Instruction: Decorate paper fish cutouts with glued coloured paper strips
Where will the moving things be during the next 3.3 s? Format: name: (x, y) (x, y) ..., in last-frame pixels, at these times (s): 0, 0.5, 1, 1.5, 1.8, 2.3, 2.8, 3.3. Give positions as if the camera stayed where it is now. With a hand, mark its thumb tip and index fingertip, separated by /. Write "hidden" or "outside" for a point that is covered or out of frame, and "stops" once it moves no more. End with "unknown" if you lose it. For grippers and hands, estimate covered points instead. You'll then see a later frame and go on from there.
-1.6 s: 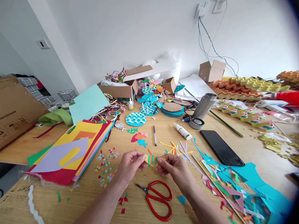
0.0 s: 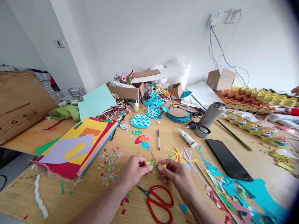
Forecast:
yellow paper fish with green and orange stripes: (155, 165) (155, 165) (153, 172) (154, 166) (154, 166) (153, 163) (151, 140) (148, 129)
left hand: (155, 166)/(151, 171) (155, 164)/(151, 169) (156, 167)/(154, 171) (155, 162)/(151, 169) (155, 162)/(150, 170) (145, 147)/(150, 157) (124, 140)/(136, 148) (131, 140)/(140, 149)
right hand: (157, 168)/(158, 167) (161, 163)/(160, 167) (156, 168)/(157, 174) (160, 164)/(161, 172) (158, 164)/(159, 172) (162, 161)/(162, 169) (159, 140)/(160, 146) (151, 126)/(152, 125)

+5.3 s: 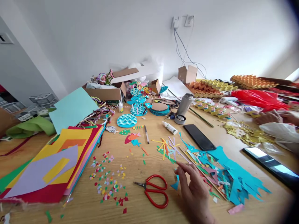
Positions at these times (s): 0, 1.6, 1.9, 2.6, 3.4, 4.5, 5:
right hand: (179, 172)/(177, 165) (168, 163)/(163, 161) (149, 138)/(153, 140) (153, 133)/(155, 135) (138, 154)/(130, 153) (148, 155)/(139, 156) (147, 158)/(142, 162)

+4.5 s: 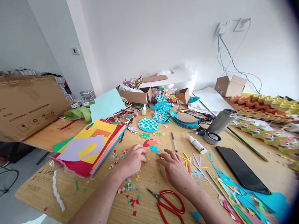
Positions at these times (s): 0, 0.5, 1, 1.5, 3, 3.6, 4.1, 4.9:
orange paper fish: (152, 142) (152, 142) (152, 142) (152, 142) (161, 151) stops
pink paper fish: (157, 142) (157, 142) (157, 142) (157, 142) (157, 142) (151, 142) (156, 152) (170, 179)
left hand: (140, 159)/(149, 163) (142, 160)/(153, 160) (143, 160)/(150, 166) (141, 157)/(149, 149) (146, 155)/(146, 150) (143, 155)/(144, 152) (143, 156)/(143, 154) (146, 162)/(154, 159)
right hand: (166, 165)/(156, 163) (165, 168)/(158, 171) (167, 164)/(160, 165) (160, 158)/(153, 158) (168, 152)/(167, 153) (152, 142)/(152, 137) unknown

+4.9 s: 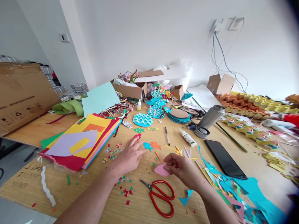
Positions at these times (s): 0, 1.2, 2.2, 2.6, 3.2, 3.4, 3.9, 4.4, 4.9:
pink paper fish: (162, 170) (155, 171) stops
left hand: (139, 155)/(148, 152) (148, 164)/(157, 174) (146, 167)/(156, 176) (145, 167)/(156, 176) (145, 168)/(156, 176) (145, 168)/(156, 176) (145, 167)/(155, 176) (145, 167)/(154, 175) (144, 166)/(155, 173)
right hand: (164, 166)/(165, 165) (161, 169)/(158, 169) (194, 148)/(193, 143) (184, 156)/(183, 160) (182, 155)/(183, 162) (183, 157)/(183, 162) (186, 158)/(186, 163) (188, 164)/(190, 168) (184, 160)/(188, 165)

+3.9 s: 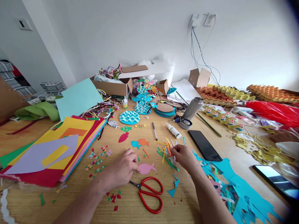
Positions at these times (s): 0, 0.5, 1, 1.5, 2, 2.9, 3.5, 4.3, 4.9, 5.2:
orange paper strip: (169, 150) (170, 152) (168, 150) (163, 149) (169, 148) (163, 148) (142, 167) (141, 172) (141, 177) (141, 177)
left hand: (132, 167)/(143, 174) (133, 167)/(142, 173) (131, 166)/(142, 171) (130, 159)/(140, 157) (126, 156)/(137, 156) (124, 153)/(135, 151) (139, 158)/(143, 150) (139, 162)/(145, 158) (139, 163)/(145, 160) (139, 163)/(146, 161)
right hand: (172, 151)/(172, 155) (173, 156)/(175, 160) (169, 154)/(173, 158) (162, 151)/(165, 157) (172, 145)/(174, 151) (164, 150)/(168, 156) (139, 165)/(144, 170) (142, 179)/(142, 178) (145, 174)/(147, 175) (174, 164)/(177, 165)

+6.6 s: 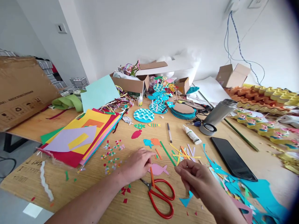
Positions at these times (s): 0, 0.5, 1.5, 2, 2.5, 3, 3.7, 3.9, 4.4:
orange paper strip: (152, 177) (152, 177) (152, 177) (155, 170) (182, 153) hidden hidden hidden hidden
green paper strip: (168, 154) (156, 177) (179, 156) (182, 165) stops
red-handled scissors: (158, 194) (158, 194) (158, 194) (158, 194) (158, 194) (158, 194) (168, 217) stops
left hand: (148, 163)/(158, 156) (150, 163)/(156, 167) (151, 162)/(158, 162) (153, 162)/(157, 155) (152, 155)/(154, 148) (146, 154)/(152, 151) (145, 152)/(151, 150) (144, 152)/(151, 149) (144, 150)/(149, 148)
right hand: (172, 166)/(177, 176) (159, 184)/(164, 200) (181, 168)/(187, 180) (156, 173)/(157, 178) (183, 158)/(184, 167) (174, 170)/(164, 169) (182, 215)/(176, 209) (187, 213)/(180, 197) (185, 205)/(178, 190)

